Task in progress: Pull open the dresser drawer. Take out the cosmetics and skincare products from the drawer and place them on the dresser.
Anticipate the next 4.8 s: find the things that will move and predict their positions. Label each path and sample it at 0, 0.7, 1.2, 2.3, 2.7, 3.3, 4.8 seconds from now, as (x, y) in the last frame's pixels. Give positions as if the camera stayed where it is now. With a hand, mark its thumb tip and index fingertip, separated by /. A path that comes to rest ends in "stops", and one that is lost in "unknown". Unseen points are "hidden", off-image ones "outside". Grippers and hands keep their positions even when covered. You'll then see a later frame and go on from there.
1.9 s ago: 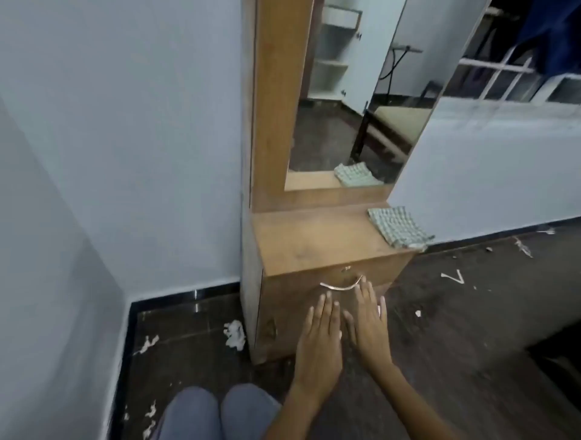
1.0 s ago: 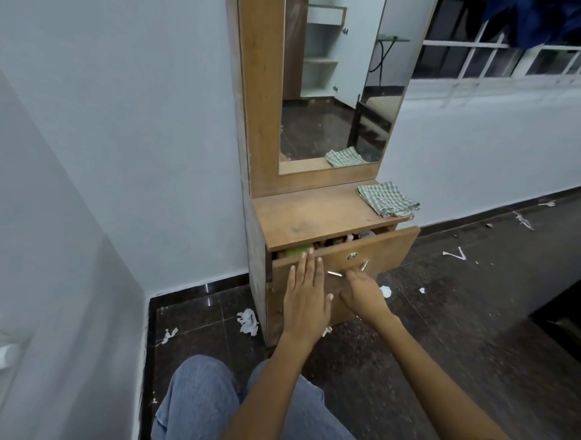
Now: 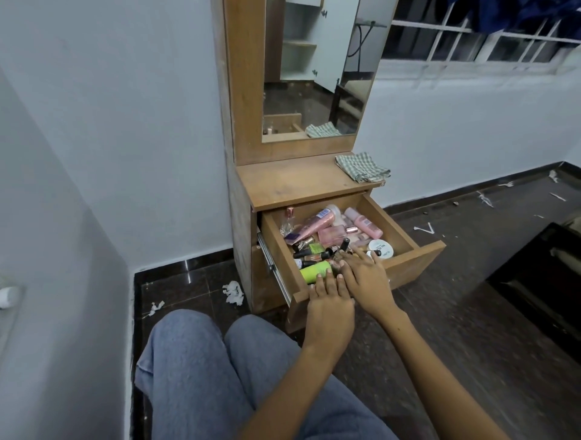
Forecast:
pink Vaseline lotion tube: (310, 226) (310, 226) (324, 206) (312, 176) (288, 133) (266, 128) (261, 134)
clear perfume bottle with rose cap: (288, 222) (288, 222) (288, 222) (288, 222) (288, 222) (288, 222) (299, 203)
left hand: (347, 296)/(335, 270) (336, 260)/(335, 264) (295, 233)/(297, 222) (298, 182)/(301, 190) (278, 154)/(292, 165) (268, 169)/(254, 138) (269, 216)/(266, 188)
right hand: (344, 261)/(336, 257) (342, 261)/(337, 256) (303, 233)/(297, 229) (336, 208)/(340, 201) (289, 150)/(297, 147) (268, 149)/(272, 136) (296, 206)/(303, 209)

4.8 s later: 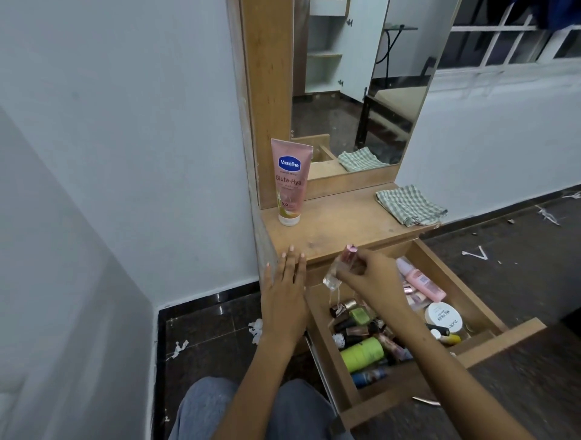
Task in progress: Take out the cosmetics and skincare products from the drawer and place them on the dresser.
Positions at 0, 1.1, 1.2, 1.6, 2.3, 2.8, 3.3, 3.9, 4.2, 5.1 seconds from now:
clear perfume bottle with rose cap: (340, 268) (313, 200) stops
pink perfume bottle with rose cap: (421, 304) (421, 304) (421, 304) (398, 296) (362, 221) (336, 206) (326, 198) stops
pink bottle with white cap: (421, 280) (421, 280) (421, 280) (421, 280) (421, 280) (421, 280) (421, 280) (415, 272) (403, 275) (350, 188)
left hand: (302, 279)/(297, 245) (303, 280)/(299, 247) (303, 280)/(299, 246) (334, 279)/(326, 246) (330, 280)/(324, 246) (330, 284)/(327, 248) (327, 286)/(327, 249) (332, 283)/(326, 246) (331, 282)/(326, 246) (315, 282)/(311, 245)
right hand: (334, 269)/(343, 272) (369, 289)/(361, 282) (390, 293)/(379, 282) (390, 303)/(381, 283) (345, 226)/(353, 205) (325, 215)/(338, 202) (335, 219)/(337, 199) (414, 278)/(420, 275) (396, 284)/(405, 273) (339, 198)/(340, 202)

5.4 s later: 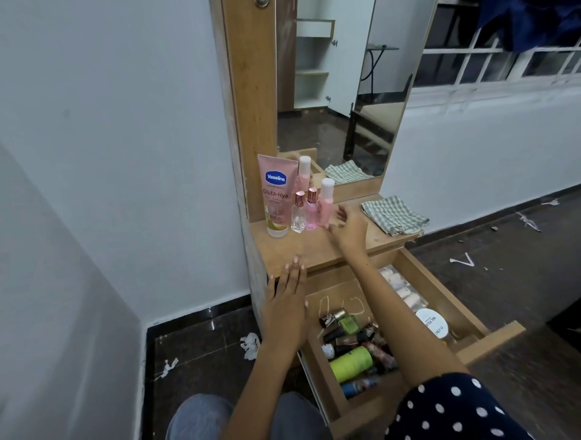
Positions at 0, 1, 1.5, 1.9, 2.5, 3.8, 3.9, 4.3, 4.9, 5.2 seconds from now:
pink bottle with white cap: (326, 201) (326, 201) (326, 201) (326, 201) (326, 201) (352, 198) (354, 200) (347, 204) stops
lime green stick container: (351, 364) (350, 361) (341, 231) (330, 216) stops
small pinkish vial with black cap: (346, 340) (346, 340) (346, 340) (346, 340) (346, 340) (346, 340) (346, 340) (346, 340) (346, 340) (342, 319)
right hand: (327, 226)/(336, 209) (357, 367)/(342, 341) (330, 237)/(345, 222) (321, 225)/(338, 213) (359, 334)/(348, 324) (337, 216)/(354, 203) (336, 216)/(349, 207) (338, 226)/(344, 210) (348, 296)/(338, 290) (349, 326)/(339, 321)

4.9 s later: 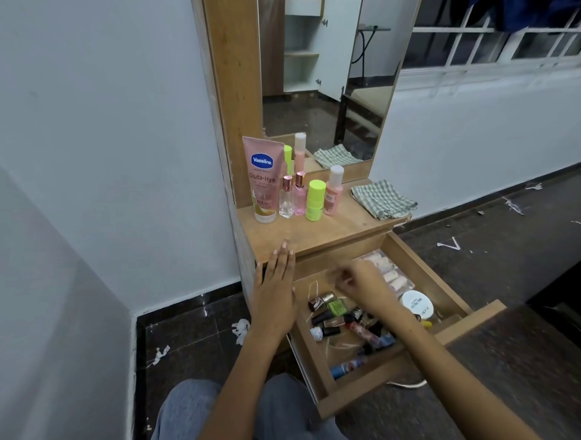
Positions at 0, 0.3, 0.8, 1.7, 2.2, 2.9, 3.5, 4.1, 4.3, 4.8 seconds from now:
small pinkish vial with black cap: (338, 321) (333, 302) (325, 269) (267, 230) stops
lip balm with red base: (363, 333) (363, 333) (363, 333) (363, 333) (363, 333) (325, 272) (293, 220) (282, 217) stops
left hand: (290, 279)/(287, 243) (290, 279)/(287, 243) (309, 274)/(302, 248) (277, 234)/(267, 226) (279, 249)/(271, 244) (287, 275)/(276, 247) stops
right hand: (336, 280)/(327, 275) (337, 310)/(328, 305) (322, 287)/(325, 270) (314, 279)/(311, 276) (352, 285)/(348, 279) (351, 317)/(346, 310) (289, 230)/(295, 224) (281, 228)/(282, 215) (279, 231)/(283, 215) (370, 288)/(370, 284)

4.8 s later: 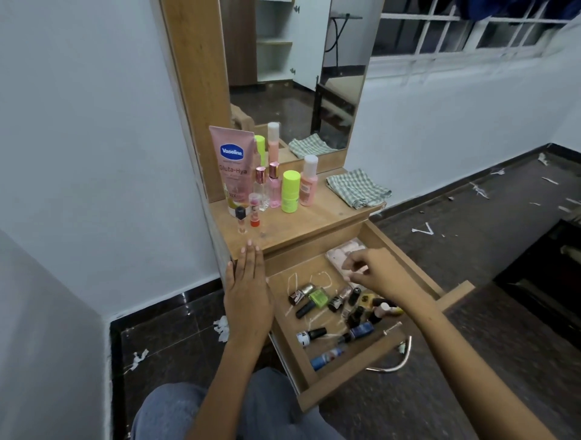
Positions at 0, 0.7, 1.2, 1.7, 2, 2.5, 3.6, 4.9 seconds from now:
lip balm with blue base: (328, 357) (328, 357) (328, 357) (318, 353) (312, 334) (272, 208) (266, 204) (266, 204)
lip balm with yellow base: (392, 311) (392, 311) (392, 311) (392, 311) (392, 311) (392, 311) (392, 311) (345, 253)
right hand: (347, 277)/(347, 273) (335, 296)/(337, 291) (333, 340)/(327, 342) (323, 339)/(322, 332) (316, 335)/(322, 325) (270, 210)/(272, 206) (373, 283)/(383, 284) (342, 255)/(342, 247)

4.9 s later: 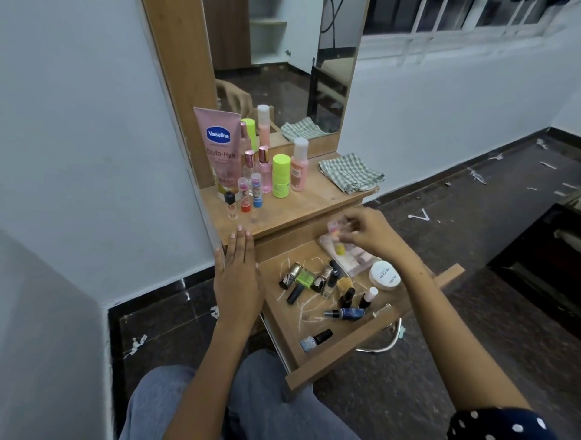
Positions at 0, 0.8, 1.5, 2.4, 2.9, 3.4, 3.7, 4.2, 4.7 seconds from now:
lip balm with yellow base: (337, 238) (268, 188) stops
small dark blue spray bottle: (346, 314) (346, 314) (346, 314) (292, 208) (282, 196) (276, 188) stops
small gold bottle with dark cap: (290, 276) (290, 276) (290, 276) (290, 276) (290, 276) (290, 276) (290, 277) (284, 266) (247, 221)
left hand: (252, 260)/(244, 229) (252, 258)/(243, 225) (252, 259)/(243, 227) (251, 260)/(243, 227) (253, 258)/(243, 225) (252, 259)/(243, 225) (253, 258)/(243, 225) (252, 257)/(243, 226) (242, 238)/(232, 219)
right hand: (334, 240)/(334, 232) (268, 198)/(271, 189) (339, 286)/(339, 290) (289, 209)/(296, 199) (281, 204)/(287, 191) (283, 206)/(292, 194) (299, 277)/(288, 271) (285, 270)/(280, 261) (247, 221)/(248, 207)

